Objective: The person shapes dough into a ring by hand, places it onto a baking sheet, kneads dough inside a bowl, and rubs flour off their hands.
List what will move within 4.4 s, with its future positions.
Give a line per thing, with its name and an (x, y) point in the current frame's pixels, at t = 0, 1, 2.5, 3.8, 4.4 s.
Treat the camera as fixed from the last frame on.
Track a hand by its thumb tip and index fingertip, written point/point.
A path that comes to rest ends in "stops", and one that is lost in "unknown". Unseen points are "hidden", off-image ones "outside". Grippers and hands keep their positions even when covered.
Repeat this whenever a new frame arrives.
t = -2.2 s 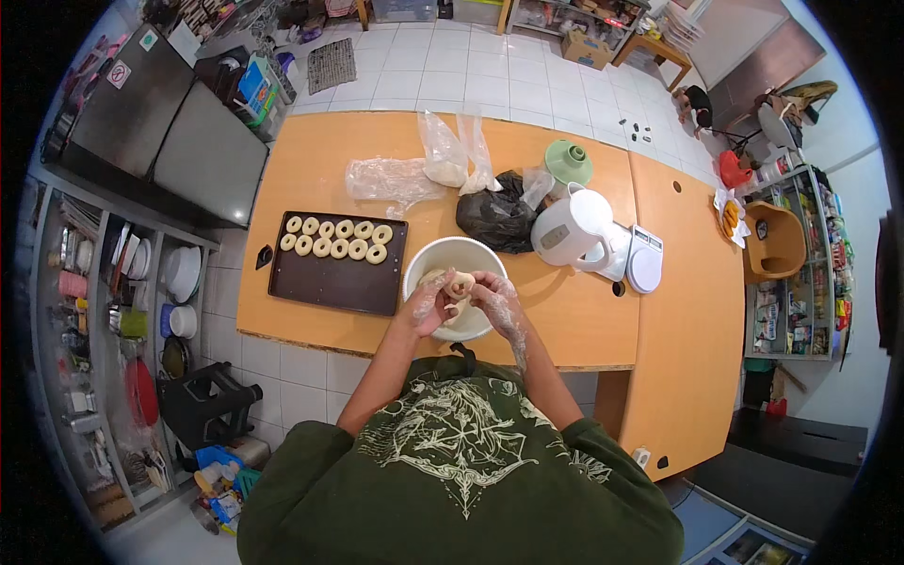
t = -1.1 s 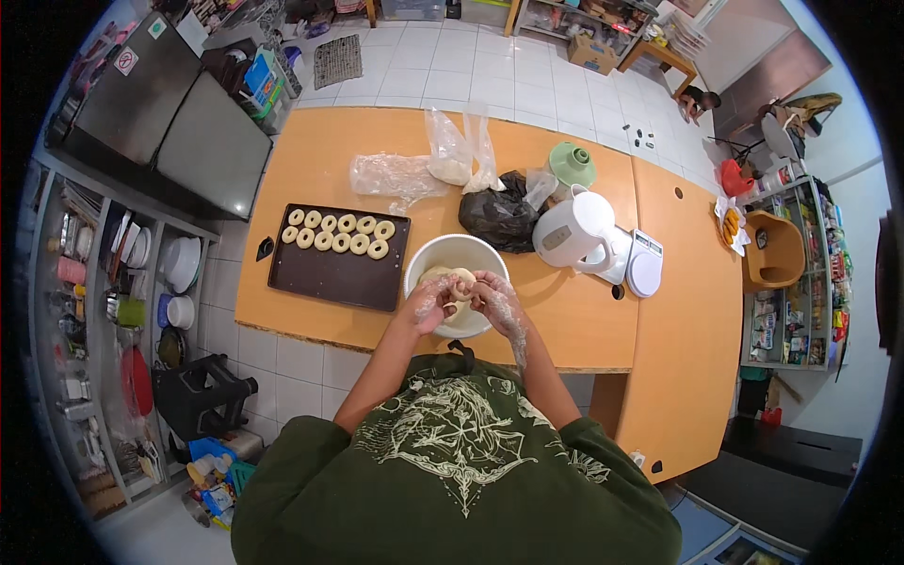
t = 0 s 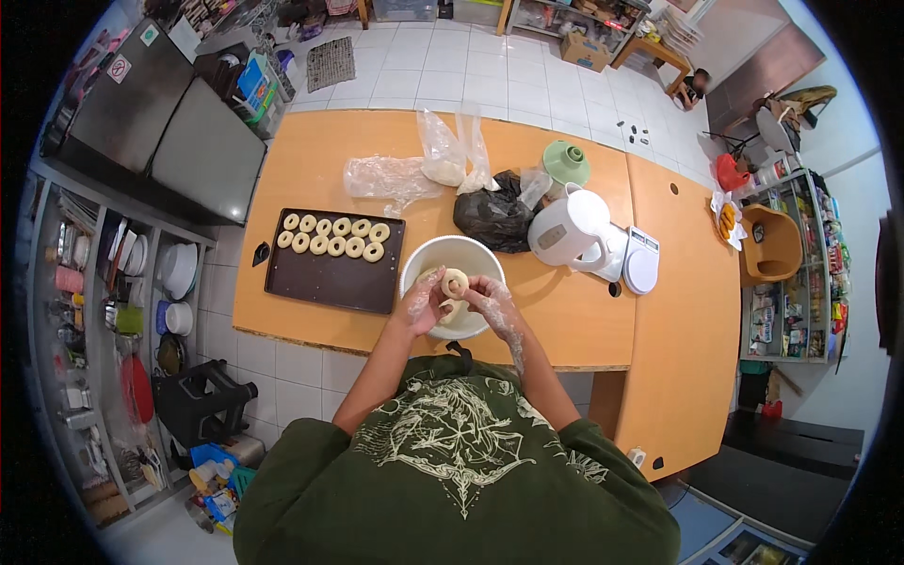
right hand: (460, 291)/(458, 285) (467, 282)/(459, 272) (463, 285)/(461, 273) (469, 277)/(468, 260) (469, 276)/(466, 263)

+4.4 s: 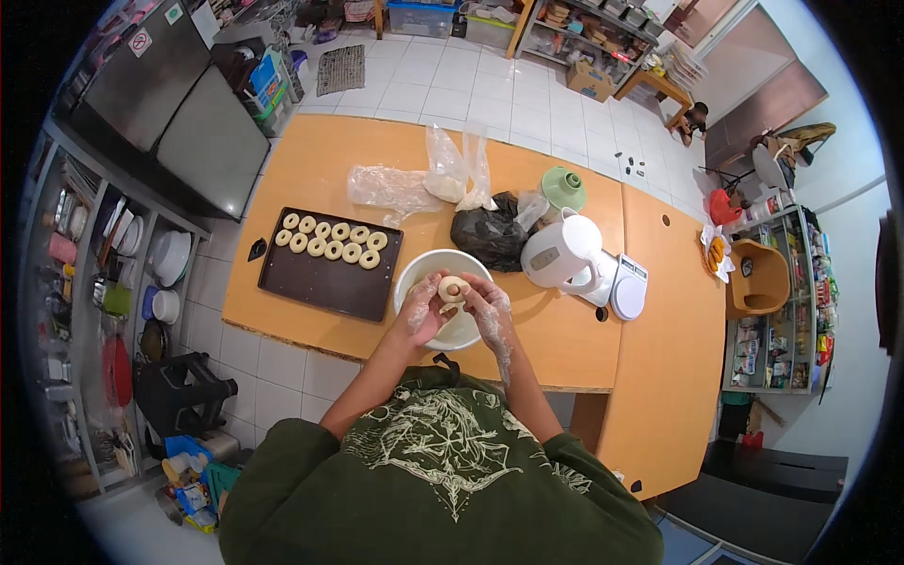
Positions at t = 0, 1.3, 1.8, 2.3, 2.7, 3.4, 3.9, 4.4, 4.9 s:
ring of dough: (452, 290) (441, 296) (413, 279) (364, 273) (316, 280) (288, 262) (288, 259) (289, 259) (278, 254)
left hand: (434, 279)/(444, 277) (432, 293)/(433, 286) (403, 278)/(405, 270) (352, 271)/(357, 265) (307, 279)/(311, 274) (288, 270)/(287, 262) (285, 263)/(283, 261) (285, 263)/(283, 261) (261, 269)/(276, 264)
right hand: (463, 289)/(460, 277) (452, 302)/(457, 282) (425, 287)/(427, 267) (375, 272)/(377, 260) (326, 274)/(330, 267) (292, 257)/(294, 252) (294, 254)/(294, 250) (299, 262)/(300, 254) (289, 263)/(294, 261)

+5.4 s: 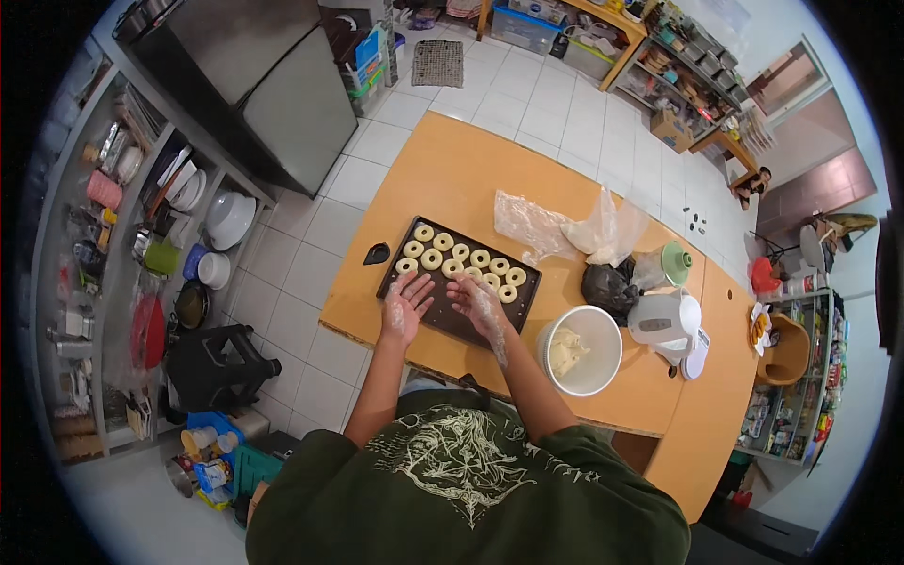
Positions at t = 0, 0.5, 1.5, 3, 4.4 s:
large lump of dough: (566, 350) (566, 350) (539, 345) (544, 343) (549, 353)
left hand: (398, 279)/(415, 272) (482, 286)/(493, 284) (560, 314)/(555, 303) (557, 308)/(540, 313) (565, 306)/(546, 313)
right hand: (462, 278)/(453, 278) (535, 303)/(525, 298) (536, 345)/(550, 320) (541, 325)/(557, 309) (544, 368)/(562, 344)

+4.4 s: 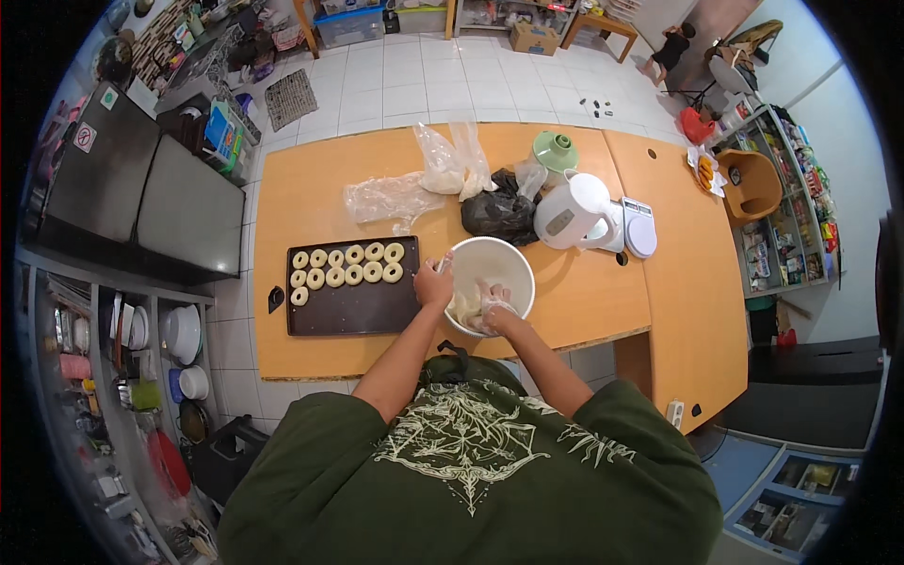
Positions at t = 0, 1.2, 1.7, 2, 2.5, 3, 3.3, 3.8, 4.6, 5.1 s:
large lump of dough: (468, 307) (473, 300) (468, 307) (468, 309) (473, 303) (486, 297) (474, 299) stops
right hand: (467, 323)/(476, 291) (465, 268)/(470, 271) (464, 304)/(474, 295) (454, 298)/(463, 294) (463, 263)/(467, 264) (501, 273)/(500, 281) (483, 279)/(486, 279) (462, 307)/(473, 285) (466, 270)/(474, 262) (462, 265)/(469, 269)

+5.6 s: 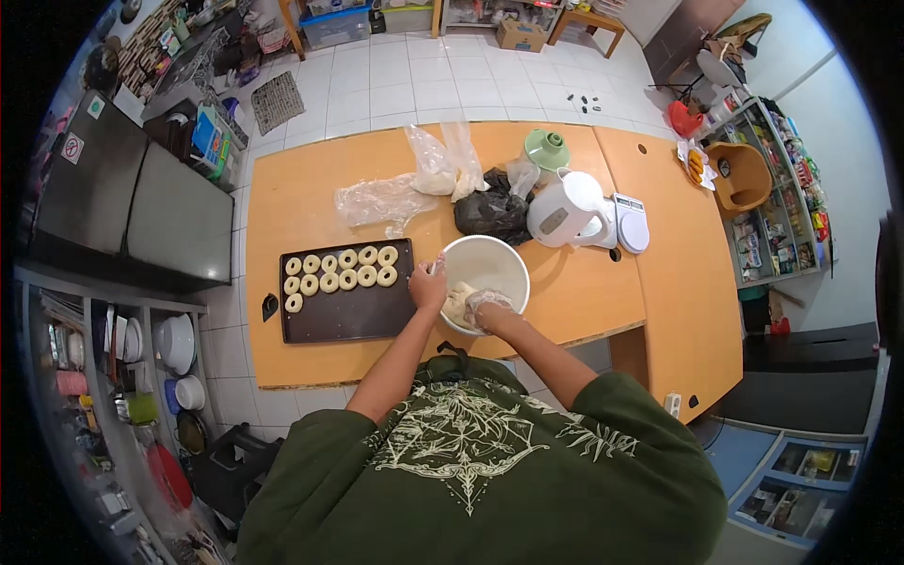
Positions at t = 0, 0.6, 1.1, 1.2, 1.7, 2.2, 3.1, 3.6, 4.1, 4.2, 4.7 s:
large lump of dough: (459, 302) (458, 303) (472, 291) (475, 291) (460, 304) (458, 301) (469, 305) (460, 308) (466, 302) stops
right hand: (474, 319)/(473, 313) (454, 279)/(460, 271) (471, 259)/(474, 260) (467, 260)/(470, 260) (473, 314)/(471, 309) (458, 292)/(461, 288) (454, 284)/(458, 281) (471, 315)/(469, 304) (460, 283)/(463, 272) (473, 278)/(476, 271) (470, 305)/(479, 298)

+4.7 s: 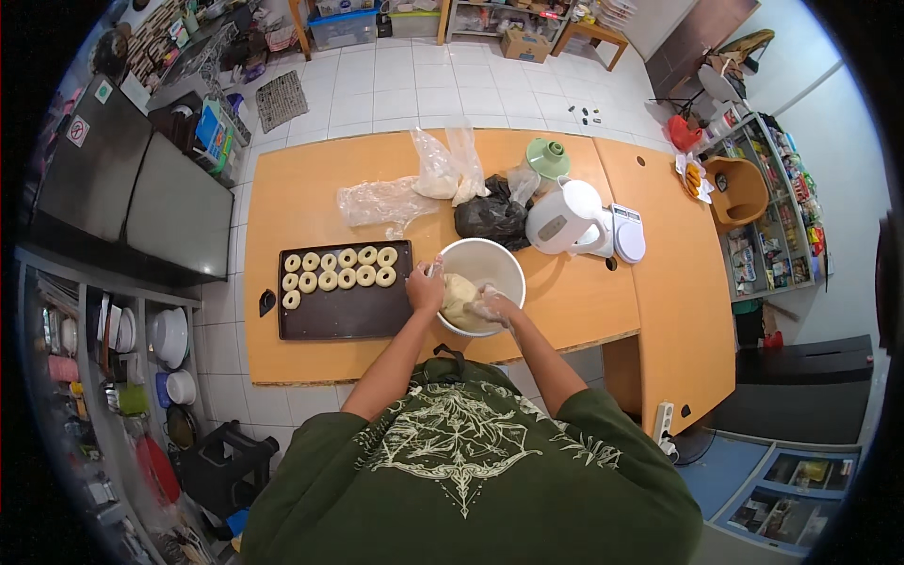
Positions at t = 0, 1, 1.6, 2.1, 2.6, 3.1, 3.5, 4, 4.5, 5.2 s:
large lump of dough: (462, 301) (458, 292) (460, 290) (455, 279) (458, 285) (460, 293) stops
right hand: (469, 307)/(477, 302) (459, 268)/(469, 266) (462, 317)/(459, 289) (457, 302)/(459, 284) (484, 277)/(480, 277) (475, 279)/(472, 280) (447, 316)/(455, 291) (447, 292)/(458, 268) (465, 298)/(476, 271) (461, 301)/(470, 278)

